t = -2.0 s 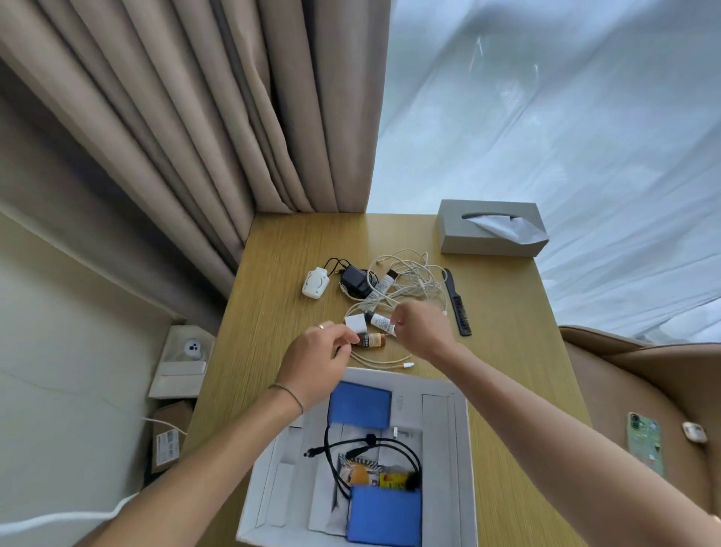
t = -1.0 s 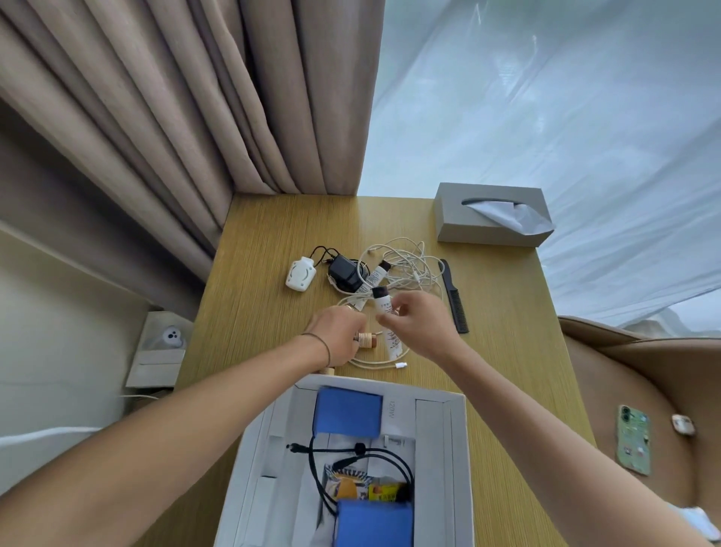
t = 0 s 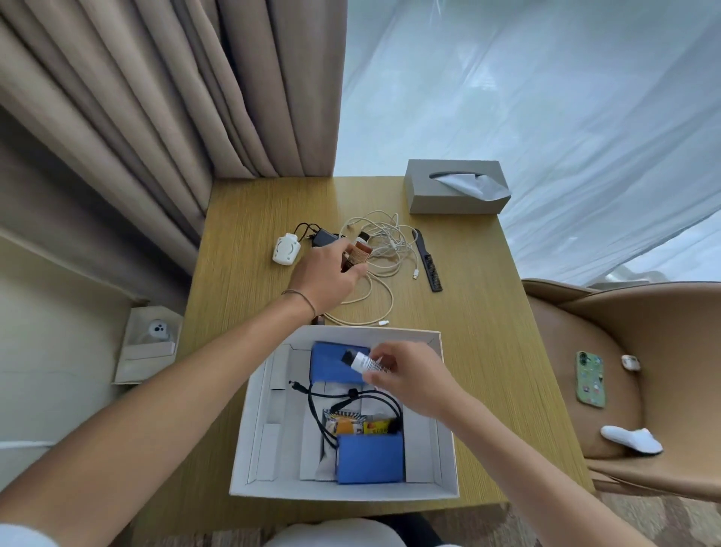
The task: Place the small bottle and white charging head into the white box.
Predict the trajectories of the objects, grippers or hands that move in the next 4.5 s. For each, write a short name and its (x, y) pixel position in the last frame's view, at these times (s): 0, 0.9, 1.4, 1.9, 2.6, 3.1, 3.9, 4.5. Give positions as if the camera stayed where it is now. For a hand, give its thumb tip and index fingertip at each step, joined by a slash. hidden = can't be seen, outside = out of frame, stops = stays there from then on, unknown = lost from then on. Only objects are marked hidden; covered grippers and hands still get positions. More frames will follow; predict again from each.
white tube with black cap: (370, 365) (364, 425) stops
white tube with black cap: (360, 241) (360, 241) (360, 241) (360, 241) (360, 241) (347, 260) (384, 243) (368, 361)
small brown bottle with tan label: (358, 252) (351, 376) (366, 406) stops
slim brown bottle with tan label: (317, 320) (317, 320) (317, 320) (317, 320) (317, 320) (317, 320) (319, 325) (315, 302)
left hand: (365, 264)/(358, 257) (349, 383)/(348, 369) (363, 412)/(361, 394) (364, 376)/(365, 371) (316, 280)/(320, 280) (305, 297)/(310, 299) (328, 321)/(307, 324) (323, 292)/(309, 300)
right hand: (363, 371)/(365, 359) (384, 396)/(368, 393) (395, 394)/(383, 389) (399, 359)/(380, 356) (382, 242)/(362, 232) (361, 238)/(361, 244) (388, 244)/(401, 253) (378, 350)/(396, 366)

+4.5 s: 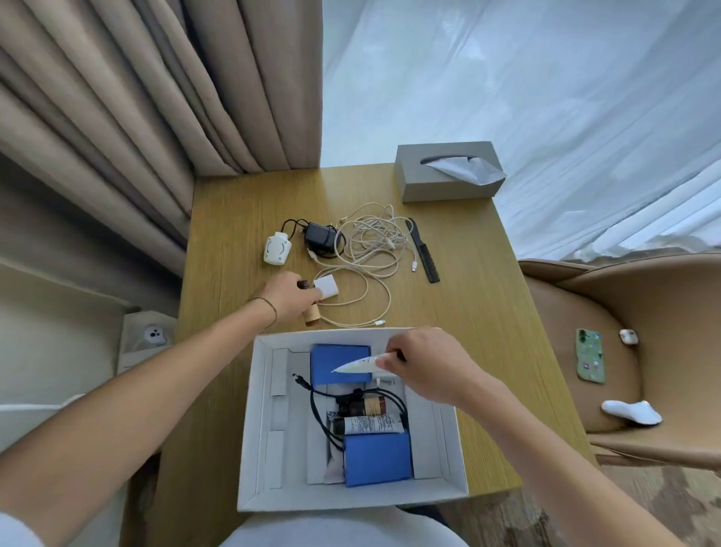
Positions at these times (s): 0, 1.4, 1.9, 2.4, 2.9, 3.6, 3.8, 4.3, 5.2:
white tube with black cap: (368, 364) (353, 395) (373, 390) stops
slim brown bottle with tan label: (310, 306) (287, 470) (294, 470) (295, 475) (297, 466) (300, 454) stops
white cube charging head: (326, 286) (326, 286) (326, 286) (326, 286) (320, 288) (333, 272) (337, 269) (342, 273) (297, 338)
rounded white plug adapter: (277, 248) (277, 248) (277, 248) (277, 248) (277, 248) (277, 248) (278, 246) (282, 248) (259, 277)
left hand: (317, 293)/(304, 303) (288, 474)/(290, 435) (297, 460)/(291, 441) (284, 432)/(293, 428) (302, 400)/(309, 403) (280, 280)/(287, 280) (291, 268)/(292, 254) (290, 255)/(275, 236) (265, 289)/(248, 268)
right hand: (378, 353)/(398, 368) (369, 394)/(362, 388) (370, 344)/(359, 343) (347, 285)/(334, 288) (331, 287)/(320, 276) (330, 261)/(324, 269) (337, 260)/(334, 269) (345, 263)/(336, 271) (288, 336)/(290, 334)

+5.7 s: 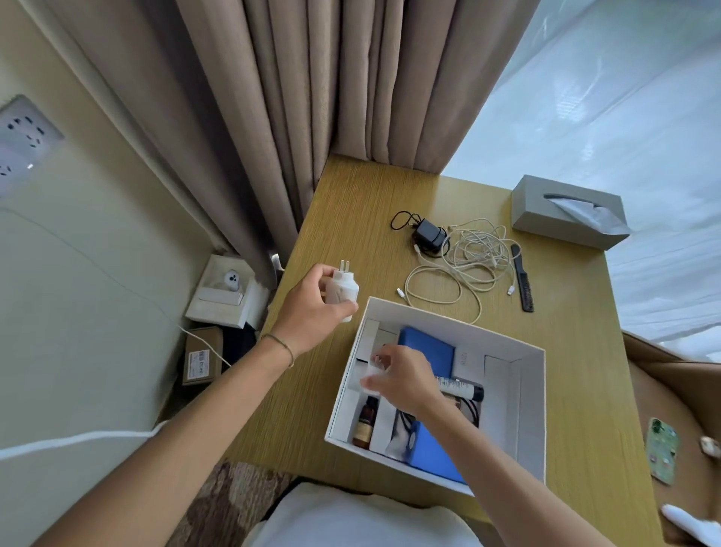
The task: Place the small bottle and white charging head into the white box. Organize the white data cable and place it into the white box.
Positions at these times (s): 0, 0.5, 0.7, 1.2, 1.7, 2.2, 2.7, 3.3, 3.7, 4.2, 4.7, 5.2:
white cube charging head: (375, 370) (371, 384) hidden hidden hidden hidden (381, 378) stops
rounded white plug adapter: (341, 291) (348, 317) (362, 336) (390, 336) (394, 334) (396, 336) (389, 347) stops
white data cable: (443, 291) (443, 291) (443, 291) (443, 291) (443, 291) (443, 291) (443, 291) (443, 291) (455, 297) (476, 297) (510, 279) (539, 222)
left hand: (355, 304)/(344, 278) (361, 332)/(352, 305) (379, 352)/(366, 323) (396, 342)/(389, 328) (399, 341)/(398, 318) (406, 338)/(400, 327) (453, 286)/(457, 286) (421, 285)/(425, 288) (415, 295)/(415, 295) (455, 298)/(446, 303) (518, 259)/(496, 271) (560, 152)/(565, 179)
right hand: (361, 378)/(371, 364) (365, 368)/(382, 367) (389, 365)/(389, 360) (411, 379)/(396, 354) (426, 390)/(405, 345) (434, 388)/(408, 348) (490, 307)/(466, 291) (518, 290)/(496, 283) (514, 299)/(489, 289) (529, 308)/(504, 294) (507, 272)/(492, 260) (537, 225)/(502, 232)

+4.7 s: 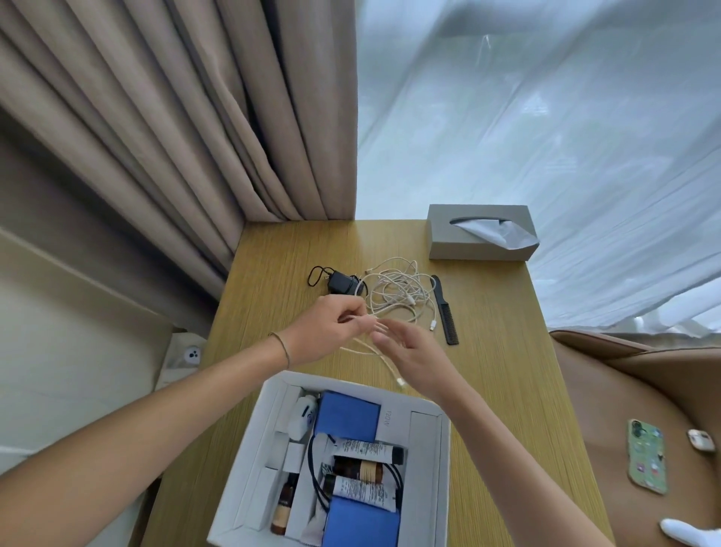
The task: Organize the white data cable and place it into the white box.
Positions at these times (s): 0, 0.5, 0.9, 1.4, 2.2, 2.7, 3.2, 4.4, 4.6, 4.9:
white data cable: (370, 342) (330, 302) (256, 280) (346, 339) (321, 410) (362, 481) (391, 515) (368, 430) stops
white data cable: (386, 297) (386, 297) (386, 297) (386, 297) (386, 297) (386, 297) (386, 297) (378, 299) (374, 300) (368, 300)
left hand: (375, 319)/(359, 334) (319, 239)/(332, 263) (240, 217)/(252, 208) (362, 405)/(358, 323) (334, 411)/(327, 445) (385, 479)/(357, 426) (403, 504)/(366, 430) (339, 321)/(349, 313) (331, 327)/(341, 320) (331, 319)/(341, 314)
right hand: (371, 332)/(363, 319) (347, 298)/(315, 312) (346, 364)/(336, 388) (372, 310)/(356, 336) (369, 415)/(360, 403) (406, 454)/(399, 439) (406, 458)/(400, 443) (379, 318)/(373, 308) (382, 316)/(373, 310) (366, 307)/(365, 308)

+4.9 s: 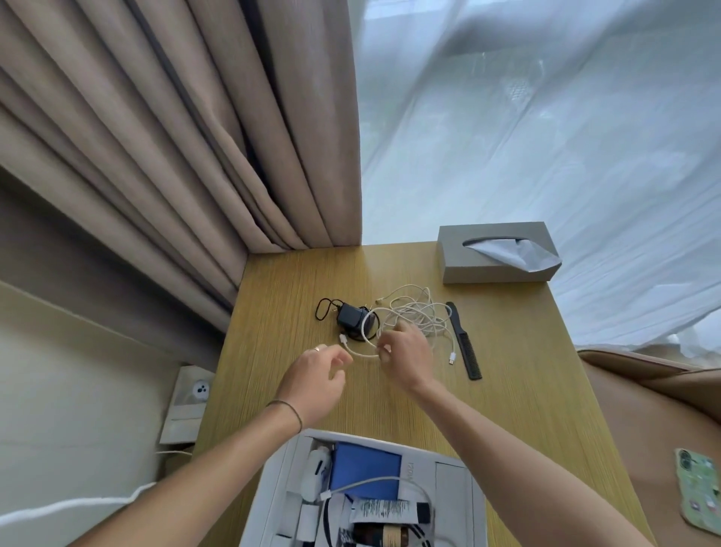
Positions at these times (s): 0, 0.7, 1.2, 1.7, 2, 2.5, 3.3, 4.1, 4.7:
white data cable: (380, 333) (381, 345) (336, 344) (246, 309) (218, 294) (220, 363) (329, 444) (337, 505) (340, 503)
left hand: (341, 365)/(352, 358) (378, 327)/(397, 299) (345, 311)/(353, 358) (202, 233)/(211, 276) (87, 218)/(98, 259) (162, 286)/(201, 301) (357, 464)/(320, 503) (333, 542)/(334, 528) (311, 535)/(304, 526)
right hand: (377, 344)/(377, 345) (406, 298)/(401, 302) (403, 272)/(380, 275) (287, 428)/(307, 362) (281, 417)/(282, 419) (324, 358)/(330, 396) (337, 410)/(322, 363) (346, 484)/(353, 489) (349, 472)/(337, 464)

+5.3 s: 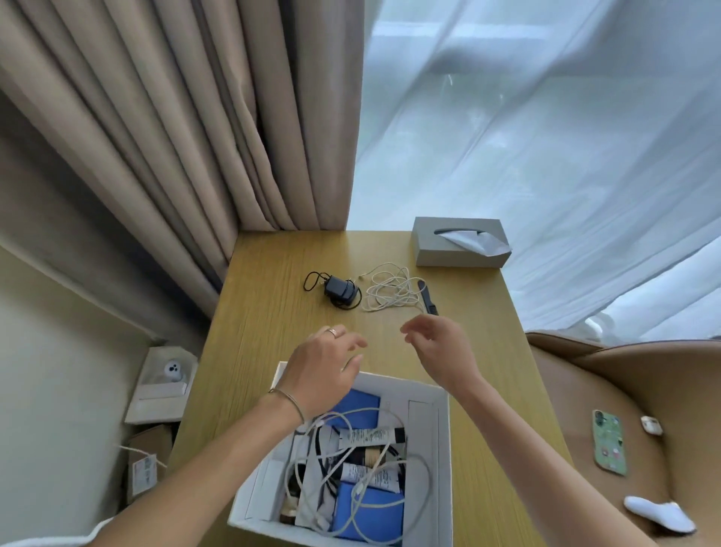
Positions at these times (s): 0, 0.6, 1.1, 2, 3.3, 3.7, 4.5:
thin white data cable: (391, 289) (392, 285) (390, 290) (394, 303) (327, 322) (292, 315) (311, 345)
left hand: (359, 351)/(365, 343) (368, 312)/(376, 311) (370, 295)/(378, 291) (413, 260)/(419, 268) (318, 274)/(347, 292) (244, 238)/(257, 277) (324, 347)/(316, 384)
right hand: (413, 332)/(400, 331) (411, 293)/(402, 284) (404, 281)/(397, 285) (385, 240)/(380, 241) (333, 299)/(336, 327) (326, 376)/(324, 374) (349, 319)/(356, 350)

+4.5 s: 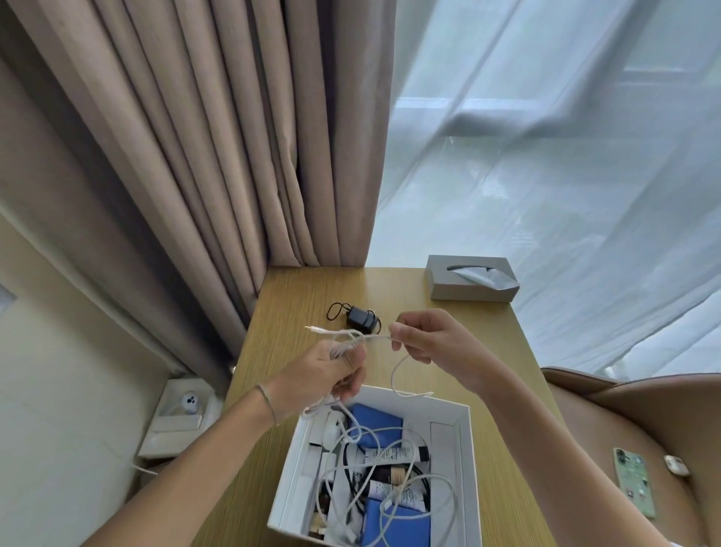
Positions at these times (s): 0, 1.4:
thin white data cable: (355, 347) (364, 402)
left hand: (369, 346)/(359, 381) (395, 419)/(389, 418)
right hand: (388, 325)/(394, 351) (366, 364)/(361, 377)

